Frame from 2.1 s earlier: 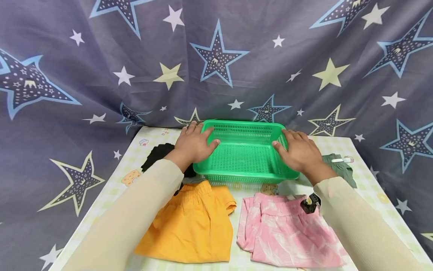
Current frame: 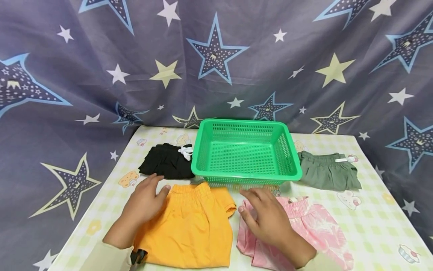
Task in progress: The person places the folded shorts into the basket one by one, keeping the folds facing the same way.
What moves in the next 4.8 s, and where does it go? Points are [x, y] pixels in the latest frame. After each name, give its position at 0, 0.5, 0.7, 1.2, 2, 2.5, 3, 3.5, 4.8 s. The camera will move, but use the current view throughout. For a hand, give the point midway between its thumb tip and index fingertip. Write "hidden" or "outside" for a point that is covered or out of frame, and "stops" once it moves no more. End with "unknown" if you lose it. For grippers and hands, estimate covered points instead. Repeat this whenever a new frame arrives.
folded yellow-orange shorts: [188, 227] [188, 227] [188, 227] [186, 227] [186, 227] [188, 227] [198, 226] [211, 225] [238, 229]
left hand: [162, 179] [149, 194] [150, 199] [151, 207] [149, 210] [151, 210] [160, 208] [170, 207] [191, 210]
right hand: [234, 198] [229, 209] [226, 216] [219, 221] [217, 221] [219, 219] [227, 217] [243, 218] [274, 225]

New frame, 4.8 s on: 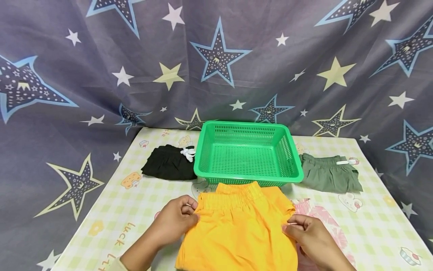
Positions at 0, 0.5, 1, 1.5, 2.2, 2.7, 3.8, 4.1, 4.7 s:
folded yellow-orange shorts: [241, 230] [241, 225] [241, 221] [243, 218] [244, 209] [244, 201] [244, 184] [244, 180] [244, 173]
left hand: [194, 211] [192, 206] [190, 201] [191, 197] [193, 188] [196, 181] [200, 168] [200, 165] [200, 158]
right hand: [276, 226] [278, 220] [280, 215] [280, 210] [279, 200] [278, 192] [274, 175] [274, 172] [274, 165]

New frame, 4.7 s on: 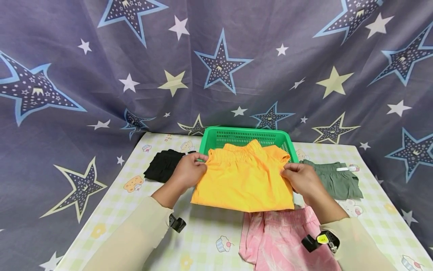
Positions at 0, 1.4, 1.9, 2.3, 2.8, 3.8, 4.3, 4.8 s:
folded yellow-orange shorts: [245, 177] [246, 164] [246, 160] [246, 161] [246, 162] [246, 155] [246, 157] [247, 158]
left hand: [202, 162] [206, 151] [207, 148] [208, 147] [211, 148] [211, 144] [212, 145] [218, 151]
right hand: [274, 169] [273, 156] [272, 153] [271, 152] [271, 152] [272, 148] [269, 149] [265, 153]

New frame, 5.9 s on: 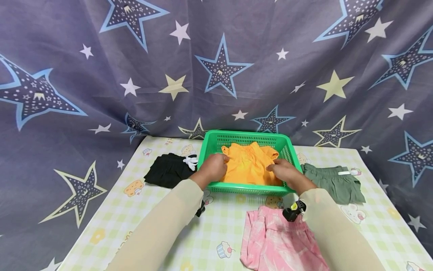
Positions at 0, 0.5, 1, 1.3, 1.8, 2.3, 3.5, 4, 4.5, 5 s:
folded pink and white shorts: [288, 242] [288, 242] [288, 242] [288, 242] [288, 242] [288, 242] [288, 242] [283, 241] [278, 240] [259, 239]
left hand: [223, 161] [221, 159] [224, 157] [223, 158] [226, 162] [217, 184] [232, 218] [232, 220] [225, 216] [211, 215]
right hand: [265, 163] [265, 161] [266, 157] [267, 158] [279, 154] [296, 169] [325, 228] unknown

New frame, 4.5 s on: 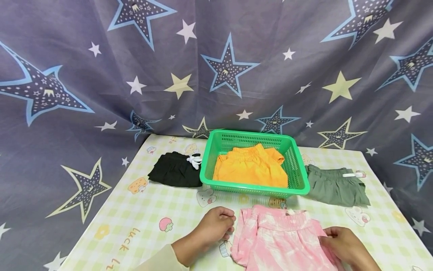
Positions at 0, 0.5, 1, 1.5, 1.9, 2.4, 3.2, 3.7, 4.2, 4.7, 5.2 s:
folded pink and white shorts: [281, 241] [263, 239] [252, 237] [246, 238] stops
left hand: [229, 216] [215, 214] [205, 217] [208, 224] [210, 219] [207, 226] [204, 229] [202, 226] [202, 226] [202, 222] [201, 230]
right hand: [311, 236] [294, 231] [282, 229] [275, 228] [274, 227] [277, 232] [276, 236] [278, 235] [280, 236] [281, 232] [278, 240]

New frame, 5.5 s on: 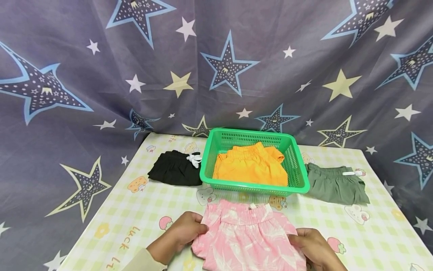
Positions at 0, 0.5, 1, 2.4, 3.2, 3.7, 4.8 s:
folded pink and white shorts: [247, 238] [248, 236] [251, 233] [257, 215] [257, 194] [255, 183] [253, 170]
left hand: [202, 229] [203, 226] [203, 223] [203, 198] [207, 180] [209, 171] [211, 158]
right hand: [279, 238] [282, 234] [285, 229] [293, 204] [292, 186] [288, 177] [282, 165]

